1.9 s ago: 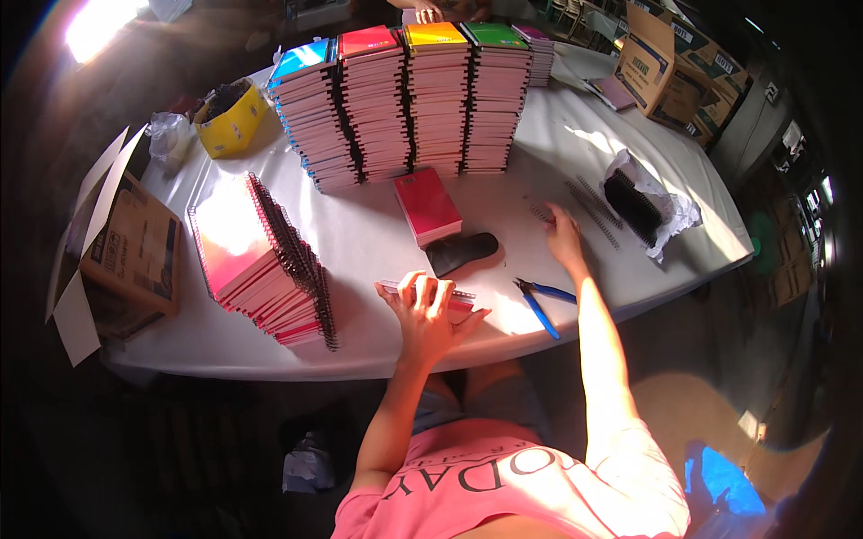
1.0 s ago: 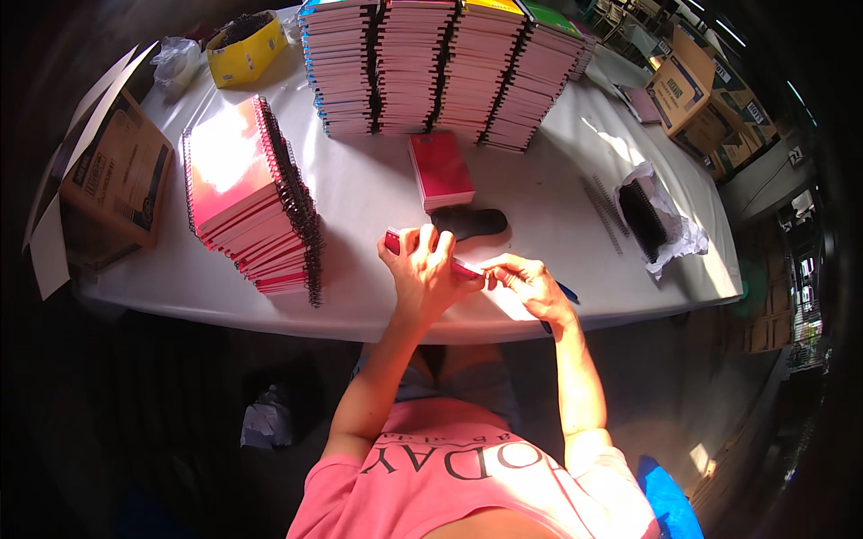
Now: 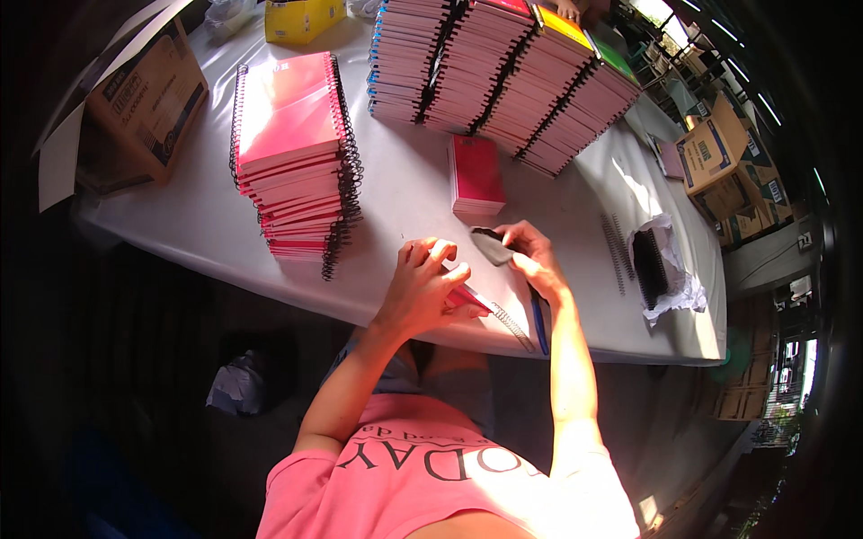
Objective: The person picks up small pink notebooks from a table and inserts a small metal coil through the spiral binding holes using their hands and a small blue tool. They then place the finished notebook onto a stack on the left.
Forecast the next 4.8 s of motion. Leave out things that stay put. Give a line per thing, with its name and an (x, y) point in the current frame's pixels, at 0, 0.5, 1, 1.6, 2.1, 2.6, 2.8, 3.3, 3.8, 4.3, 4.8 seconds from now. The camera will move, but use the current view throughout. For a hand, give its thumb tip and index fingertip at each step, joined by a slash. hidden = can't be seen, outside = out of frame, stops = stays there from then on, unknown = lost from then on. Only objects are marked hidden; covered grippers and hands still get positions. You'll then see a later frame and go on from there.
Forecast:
small pink notebook: (452, 287) (459, 291) (467, 289) (463, 289) (459, 282) (461, 259) (462, 252) (471, 251) (502, 258) (301, 86) (294, 108)
black rubber pad: (494, 245) (505, 298) (523, 284) (463, 253) (534, 246) stops
blue-handled pliers: (538, 315) (538, 315) (538, 315) (538, 315) (538, 315) (497, 307) (489, 298) (515, 298) (575, 317) stops
metal spiral coil: (510, 325) (509, 329) (485, 294) (480, 293) (478, 273) (480, 251) (479, 243) (480, 239) (512, 220) (237, 98) (241, 116)
left hand: (479, 314)/(465, 276) (476, 309)/(460, 269) (477, 301)/(443, 244) (474, 300)/(431, 237) (448, 259)/(430, 235) (463, 271)/(409, 220) (456, 270)/(406, 220) (451, 256)/(403, 218) (431, 273)/(428, 252) (271, 159)/(227, 124) (242, 194)/(201, 162)
right hand: (505, 257)/(506, 246) (517, 301)/(507, 288) (520, 290)/(518, 276) (488, 265)/(475, 253) (547, 278)/(565, 251) (487, 330)/(494, 296) (479, 321)/(486, 285) (505, 311)/(510, 282) (534, 256)/(545, 226) (323, 53)/(353, 18) (508, 148)/(531, 139)

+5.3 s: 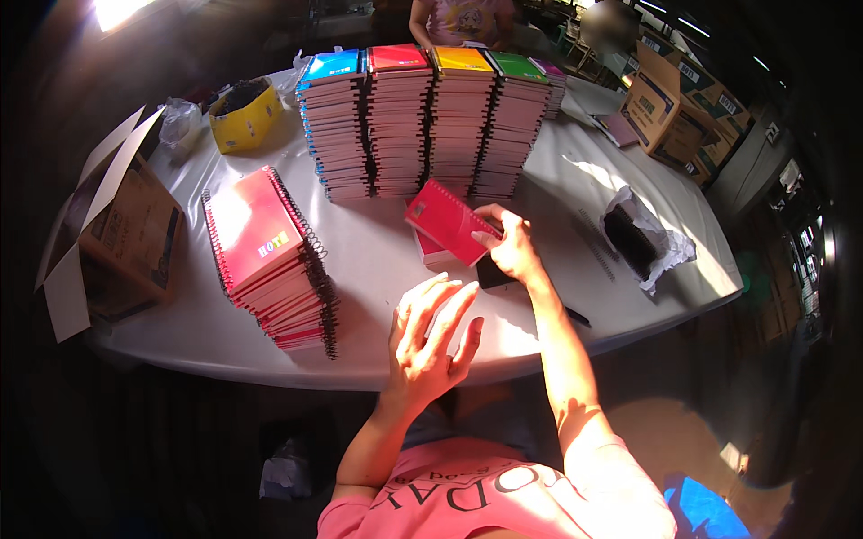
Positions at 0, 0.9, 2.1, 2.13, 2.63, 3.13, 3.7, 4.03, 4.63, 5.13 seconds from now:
small pink notebook: (452, 222) (441, 311) (445, 328) (444, 327) (452, 327) (449, 324) (461, 332) (463, 327) (446, 308) (452, 302)
black rubber pad: (494, 272) (494, 272) (501, 273) (509, 270) (514, 318) (495, 338) (448, 310) (488, 278) (498, 280) (498, 280)
blue-handled pliers: (574, 315) (574, 315) (574, 315) (574, 315) (574, 315) (574, 315) (574, 315) (574, 315) (493, 342) (471, 361)
metal spiral coil: hidden (519, 305) (515, 344) (515, 342) (513, 332) (478, 329) (479, 331) (481, 320) (457, 297) (466, 289)
left hand: (476, 322)/(473, 289) (477, 318)/(454, 302) (480, 337)/(450, 318) (480, 337)/(449, 317) (474, 335)/(446, 310) (472, 336)/(424, 294) (469, 333)/(414, 299) (456, 319)/(418, 299) (444, 315)/(382, 290) (445, 321)/(396, 297)
right hand: (473, 234)/(475, 216) (512, 307)/(506, 292) (515, 283)/(507, 275) (519, 288)/(514, 278) (511, 318)/(493, 309) (496, 318)/(487, 307) (476, 312)/(458, 304) (510, 285)/(503, 270) (486, 347)/(490, 320) (484, 348)/(464, 339)

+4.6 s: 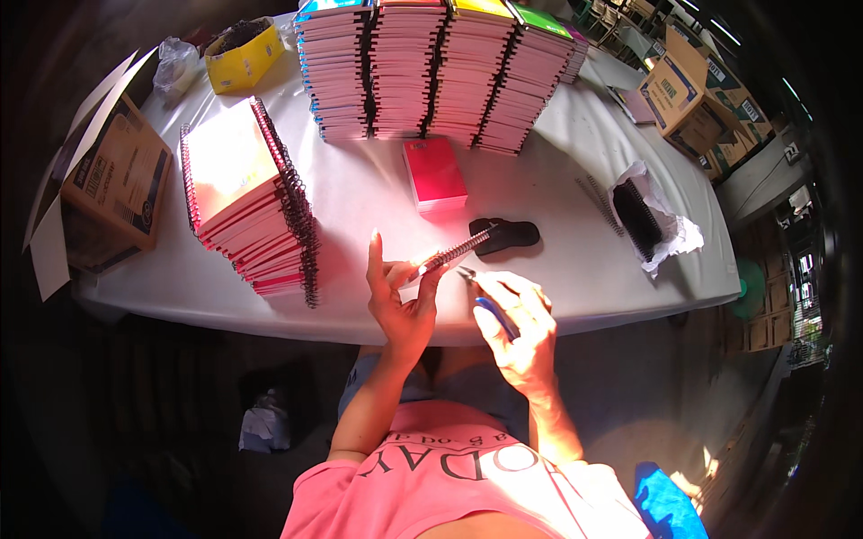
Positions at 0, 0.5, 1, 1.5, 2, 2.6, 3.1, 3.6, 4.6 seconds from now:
small pink notebook: (442, 260) (449, 255) (447, 222) (257, 89) (248, 170) (234, 153) stops
small pink notebook: (434, 170) (434, 170) (434, 170) (434, 170) (434, 170) (434, 170) (455, 154) (436, 259) (432, 262)
blue-handled pliers: (491, 305) (464, 322) (567, 288) stops
metal spiral coil: (456, 251) (466, 243) (453, 184) (219, 93) (235, 185) (200, 176) (200, 176) hidden hidden
left hand: (440, 268)/(374, 235) (440, 275)/(389, 243) (386, 259)/(364, 225) (229, 181)/(194, 164) (237, 206)/(195, 181) (212, 216)/(199, 182) (442, 302)/(431, 276) (463, 272)/(450, 247) (476, 275)/(450, 256)
right hand: (482, 309)/(489, 279) (480, 310)/(459, 297) (503, 247)/(517, 204) (278, 42)/(274, 17) (228, 159)/(210, 177) (268, 76)/(297, 37) (465, 184)/(478, 164) (559, 205)/(566, 180) (488, 271)/(484, 260)

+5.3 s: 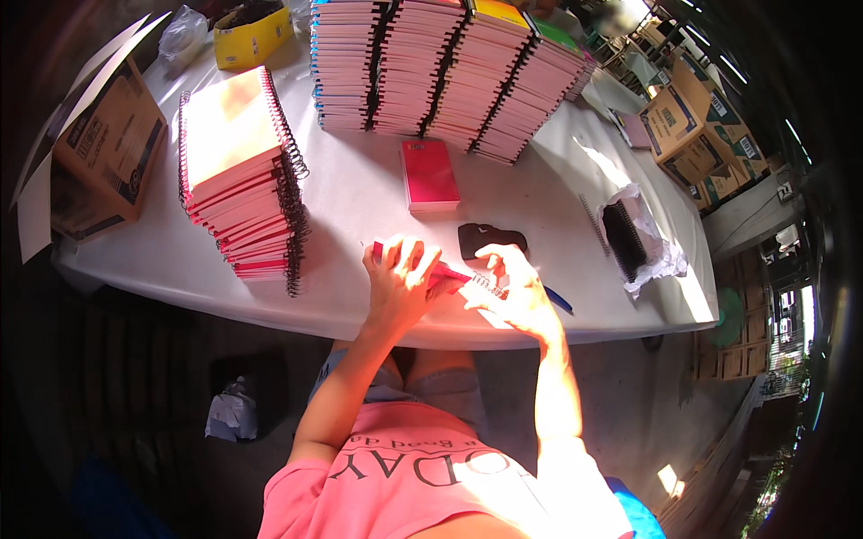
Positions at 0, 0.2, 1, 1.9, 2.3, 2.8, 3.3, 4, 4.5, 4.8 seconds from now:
small pink notebook: (423, 265) (424, 268) (424, 275) (436, 284) (432, 286) (437, 284) (426, 262) (427, 249) (434, 235) (385, 168)
black rubber pad: (492, 241) (492, 241) (465, 274) (453, 262) (436, 273) (433, 246) (465, 237) stops
blue-handled pliers: (556, 299) (556, 299) (556, 299) (556, 299) (556, 299) (556, 299) (529, 301) (443, 319) (550, 293) (550, 293)
metal spiral coil: (491, 287) (489, 291) (498, 307) (472, 305) (468, 307) (448, 287) (444, 248) (443, 242) (437, 205) (358, 128)
left hand: (461, 285)/(437, 257) (460, 286)/(435, 260) (455, 294)/(429, 264) (453, 301)/(416, 246) (446, 285)/(398, 237) (443, 283)/(403, 238) (419, 257)/(371, 213) (414, 272)/(369, 239) (387, 247)/(354, 210) (349, 250)/(311, 217)
right hand: (475, 283)/(482, 250) (483, 276)/(474, 271) (485, 289)/(472, 273) (484, 287)/(464, 270) (465, 281)/(446, 264) (463, 258)/(445, 242) (522, 308)/(533, 285) (455, 303)/(435, 290) (502, 273)/(516, 247) (451, 171)/(459, 121)

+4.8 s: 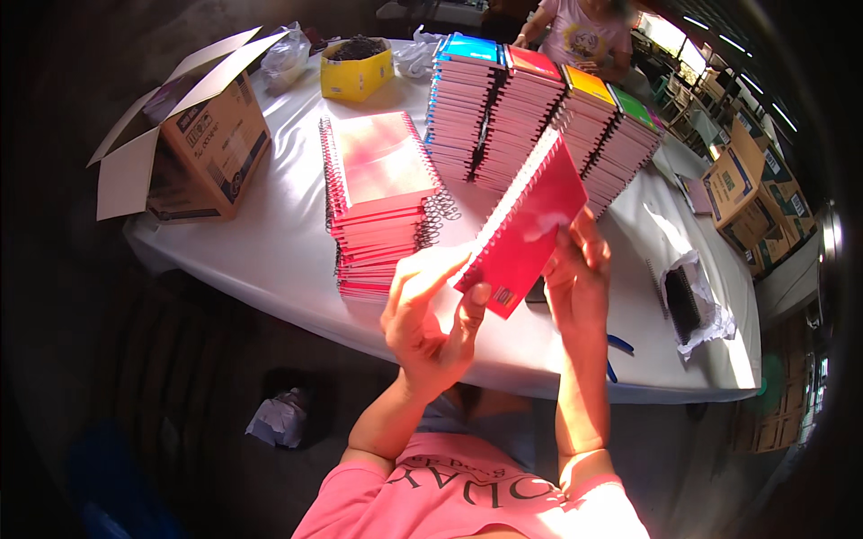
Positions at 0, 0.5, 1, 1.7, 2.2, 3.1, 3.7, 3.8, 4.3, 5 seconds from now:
small pink notebook: (526, 225) (372, 161) stops
small pink notebook: (520, 229) (520, 229) (524, 226) (509, 320) (495, 325) (498, 323) (503, 318) (505, 320) (511, 325) (502, 320)
black rubber pad: (537, 291) (537, 291) (537, 291) (537, 291) (537, 291) (537, 291) (537, 291) (537, 291) (546, 289) (539, 327)
metal spiral coil: (514, 193) (408, 164) (433, 163) hidden hidden hidden hidden hidden hidden hidden
metal spiral coil: hidden hidden hidden hidden (641, 270) (566, 336) (558, 346) (560, 347) (567, 360) (558, 366)
left hand: (481, 282)/(457, 252) (342, 191)/(329, 177) (500, 330)/(477, 306) (529, 338)/(528, 313) (525, 344)/(510, 327) (532, 337)/(517, 319) (536, 342)/(520, 311) (535, 342)/(519, 311) (533, 343)/(516, 313) (526, 342)/(505, 309)
right hand: (554, 231)/(561, 190) (407, 137)/(411, 117) (527, 243)/(543, 235) (628, 283)/(642, 273) (639, 280)/(650, 273) (556, 335)/(557, 322) (551, 343)/(547, 327) (553, 337)/(556, 313) (565, 305)/(557, 286) (564, 342)/(550, 328)

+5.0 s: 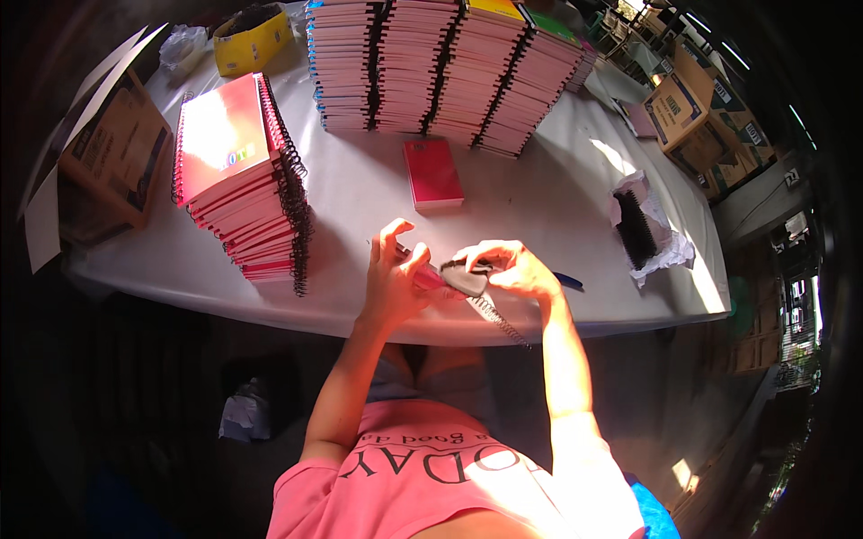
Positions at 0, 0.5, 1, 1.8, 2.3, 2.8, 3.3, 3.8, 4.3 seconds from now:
small pink notebook: (423, 274) (439, 283) (436, 287) (439, 270) (433, 255) (451, 244) (449, 210) (303, 51) (243, 132)
black rubber pad: (465, 276) (461, 255) (443, 275) (515, 222) stops
blue-handled pliers: (566, 283) (566, 283) (566, 283) (542, 298) (463, 300) (511, 291) (518, 326) stops
metal spiral coil: (495, 317) (480, 290) (467, 294) (452, 253) (458, 239) (457, 229) (441, 175) (363, 142) (289, 118)
left hand: (454, 294)/(423, 262) (449, 290)/(405, 245) (446, 293)/(393, 243) (419, 259)/(366, 215) (433, 267)/(362, 225) (426, 254)/(376, 221) (380, 264)/(349, 227) (249, 193)/(174, 151) (187, 180)/(172, 135)
right hand: (497, 289)/(477, 276) (487, 277)/(465, 261) (459, 266)/(440, 249) (529, 299)/(546, 275) (450, 303)/(457, 272) (496, 295)/(501, 272) (490, 206)/(502, 162) (267, 21)/(251, 24) (311, 53)/(285, 67)

